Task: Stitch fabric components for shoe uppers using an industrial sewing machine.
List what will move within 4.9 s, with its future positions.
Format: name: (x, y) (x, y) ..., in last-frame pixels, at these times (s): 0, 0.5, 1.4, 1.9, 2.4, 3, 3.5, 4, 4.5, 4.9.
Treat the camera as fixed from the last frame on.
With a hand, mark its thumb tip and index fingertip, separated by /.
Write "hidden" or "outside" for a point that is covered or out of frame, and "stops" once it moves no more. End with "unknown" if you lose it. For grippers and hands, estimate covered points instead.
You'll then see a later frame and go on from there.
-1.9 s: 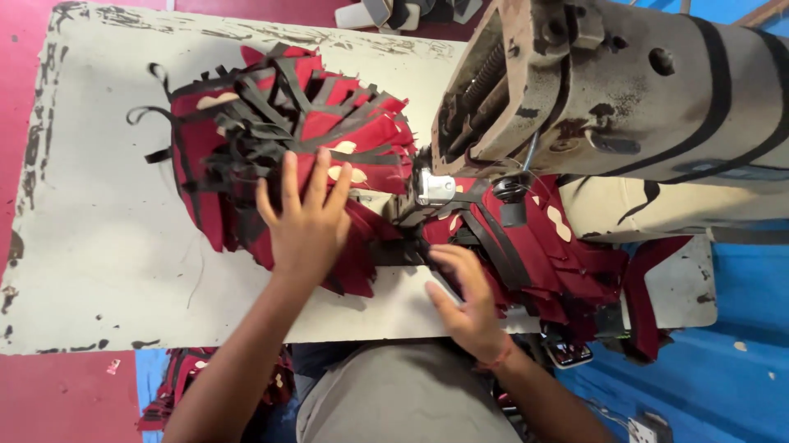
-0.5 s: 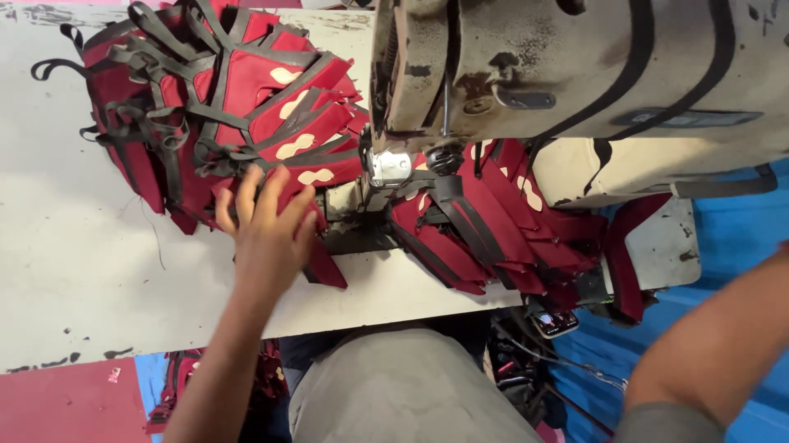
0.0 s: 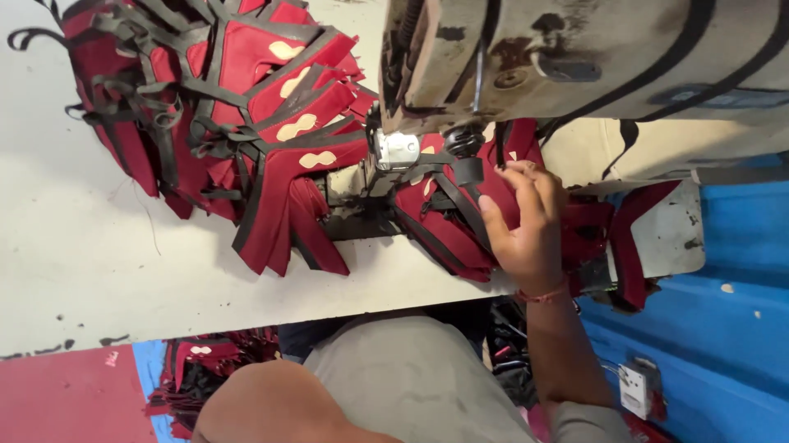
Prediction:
red shoe upper piece with grey trim and cream patches: hidden (490, 195) (394, 243) (369, 212) (349, 218) (335, 213) (348, 209) (380, 189) (356, 195) (373, 179)
right hand: (482, 200)/(498, 170) (471, 186)/(494, 151) (434, 254)/(427, 235) (397, 230)/(395, 194) (372, 242)/(373, 192) (361, 246)/(365, 184) (380, 235)/(369, 179) (427, 192)/(397, 170) (388, 217)/(373, 180) (414, 182)/(385, 160)

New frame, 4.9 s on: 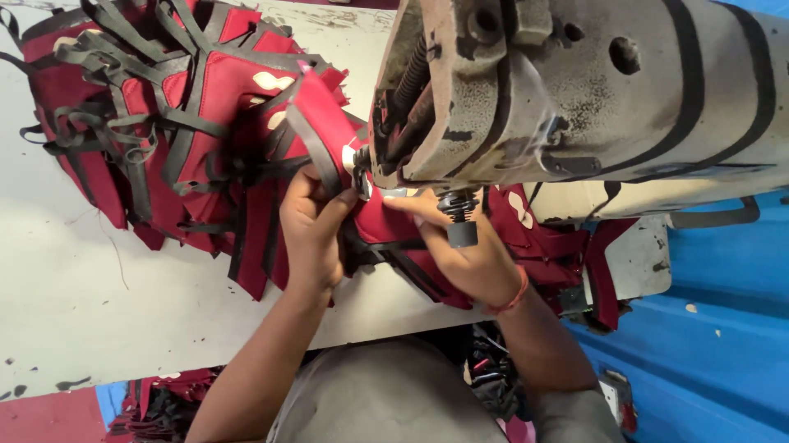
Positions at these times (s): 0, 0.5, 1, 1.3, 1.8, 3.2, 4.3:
red shoe upper piece with grey trim and cream patches: (380, 219) (379, 199) (372, 198) (371, 196) (368, 189) (348, 148) (361, 161)
left hand: (355, 194)/(345, 173) (350, 188)/(327, 155) (277, 157)/(304, 160) (337, 211)/(346, 198) (340, 212)/(351, 190) (351, 187)/(351, 168) (351, 170)/(359, 159)
right hand: (420, 223)/(393, 203) (390, 219)/(405, 189) (404, 227)/(425, 194) (370, 286)/(367, 251) (346, 289)/(343, 257) (395, 245)/(390, 207) (416, 195)/(417, 172)

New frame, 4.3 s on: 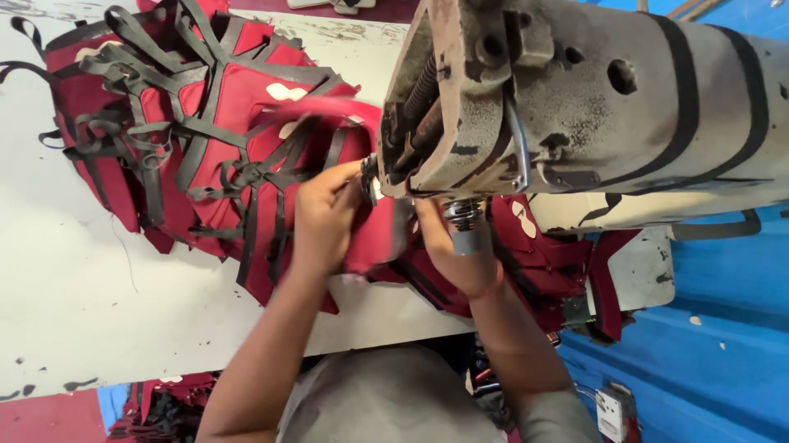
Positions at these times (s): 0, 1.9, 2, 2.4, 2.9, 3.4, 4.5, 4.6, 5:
red shoe upper piece with grey trim and cream patches: (367, 166) (383, 227) (385, 226) (334, 221) (311, 212) (301, 207) (301, 207) (301, 207) hidden
red shoe upper piece with grey trim and cream patches: hidden hidden hidden hidden (505, 225) (494, 229) (380, 255) (371, 255) (353, 251)
left hand: (356, 175)/(364, 165) (382, 205)/(365, 138) (385, 206)/(373, 144) (330, 192)/(325, 148) (302, 198)/(289, 153) (418, 276)/(430, 253) (368, 232)/(356, 200) (364, 228)/(361, 196) (352, 214)/(363, 188)

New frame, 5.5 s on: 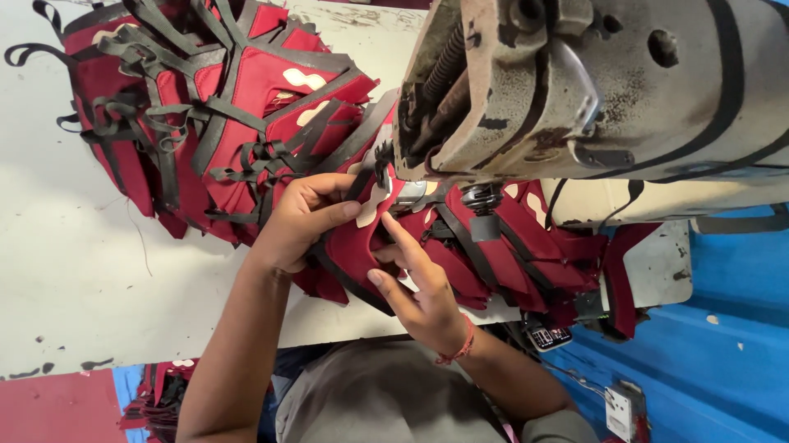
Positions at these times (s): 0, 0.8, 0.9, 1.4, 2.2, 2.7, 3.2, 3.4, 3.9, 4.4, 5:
red shoe upper piece with grey trim and cream patches: (353, 246) (399, 237) (401, 235) (384, 232) (399, 205) (398, 189) (381, 194) (382, 192) (379, 190) (378, 187) (375, 177)
left hand: (356, 209)/(370, 189) (380, 214)/(371, 192) (382, 211)/(370, 194) (372, 192)/(372, 164) (373, 181)/(359, 159) (357, 187)/(334, 143) (336, 170)/(352, 183) (366, 197)/(372, 178) (364, 199)/(367, 180) (349, 197)/(360, 179) (376, 214)/(373, 194)
right hand: (376, 274)/(390, 215) (438, 241)/(416, 222) (442, 238)/(421, 219) (419, 251)/(403, 225) (438, 208)/(418, 196) (408, 221)/(428, 182) (427, 235)/(434, 209) (407, 242)/(415, 202) (399, 242)/(401, 191) (372, 274)/(367, 231) (405, 260)/(406, 226)

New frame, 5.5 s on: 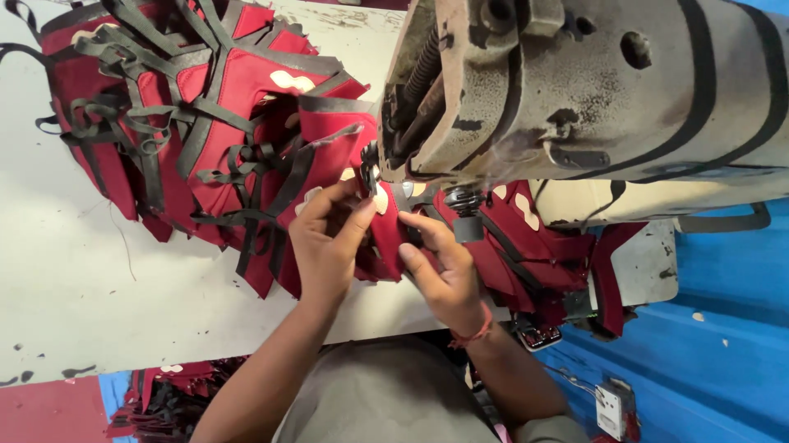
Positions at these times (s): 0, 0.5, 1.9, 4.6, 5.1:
red shoe upper piece with grey trim and cream patches: (364, 175) (364, 176) (350, 146) (327, 212) (310, 213)
red shoe upper piece with grey trim and cream patches: hidden hidden hidden (509, 240) (483, 229)
left hand: (364, 204)/(358, 186) (354, 188)/(362, 168) (350, 180)/(349, 165) (328, 210)/(318, 174) (409, 268)/(413, 243)
right hand: (404, 250)/(401, 217) (372, 255)/(384, 215) (417, 209)/(404, 187) (755, 189)/(778, 178) (449, 235)/(465, 219)

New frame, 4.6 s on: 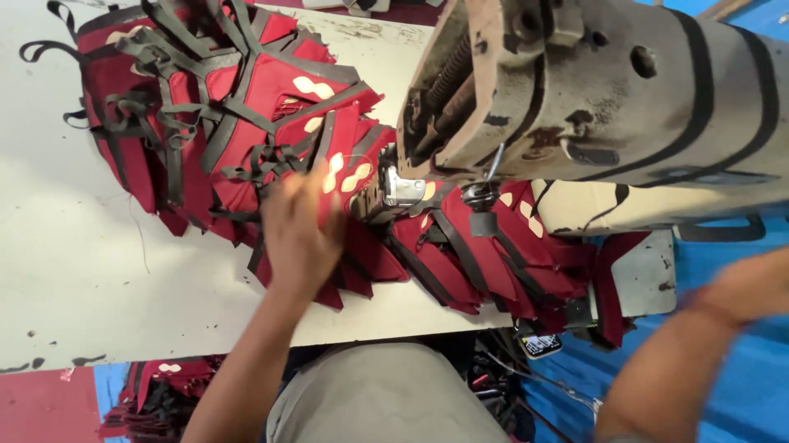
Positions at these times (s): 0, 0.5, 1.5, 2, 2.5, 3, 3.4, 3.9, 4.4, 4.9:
red shoe upper piece with grey trim and cream patches: (335, 207) (318, 207) hidden hidden hidden hidden hidden hidden hidden hidden
red shoe upper piece with grey trim and cream patches: (512, 240) (487, 229) (373, 248) (349, 243) (385, 240) (391, 232) (373, 227) (392, 208) (386, 200) (378, 207)
left hand: (335, 205)/(328, 169) (413, 265)/(418, 240) (372, 215)/(372, 189) (355, 208)/(366, 195) (375, 217)/(372, 195) (372, 200)/(364, 177) (370, 186)/(376, 169) (359, 187)/(341, 168) (337, 192)/(310, 148) (363, 211)/(368, 187)
right hand: (752, 195)/(775, 186) (453, 235)/(469, 219) (395, 265)/(396, 227) (365, 278)/(379, 225) (425, 256)/(403, 214) (426, 241)/(406, 223) (403, 248)/(396, 213) (451, 192)/(435, 182) (402, 227)/(422, 195) (394, 255)/(399, 219)

